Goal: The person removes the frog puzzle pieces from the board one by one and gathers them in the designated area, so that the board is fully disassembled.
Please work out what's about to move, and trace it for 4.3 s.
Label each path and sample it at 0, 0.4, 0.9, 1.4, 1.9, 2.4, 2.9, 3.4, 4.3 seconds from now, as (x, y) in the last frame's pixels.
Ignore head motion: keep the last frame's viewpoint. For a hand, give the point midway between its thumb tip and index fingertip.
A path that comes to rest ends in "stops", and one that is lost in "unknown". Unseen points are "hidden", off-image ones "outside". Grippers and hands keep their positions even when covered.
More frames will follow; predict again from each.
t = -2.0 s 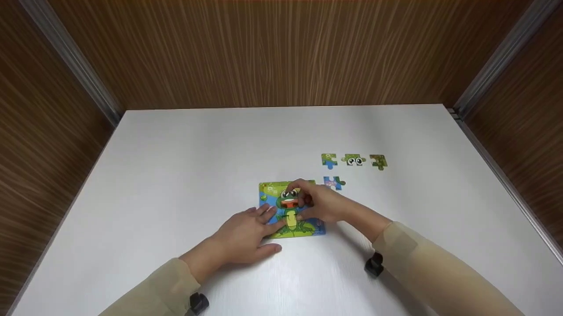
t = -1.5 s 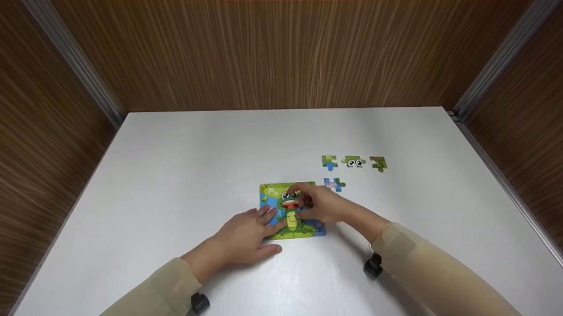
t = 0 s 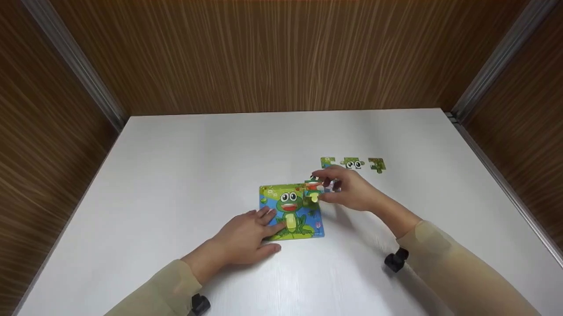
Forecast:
frog mouth puzzle piece: hidden (345, 179) (360, 183) stops

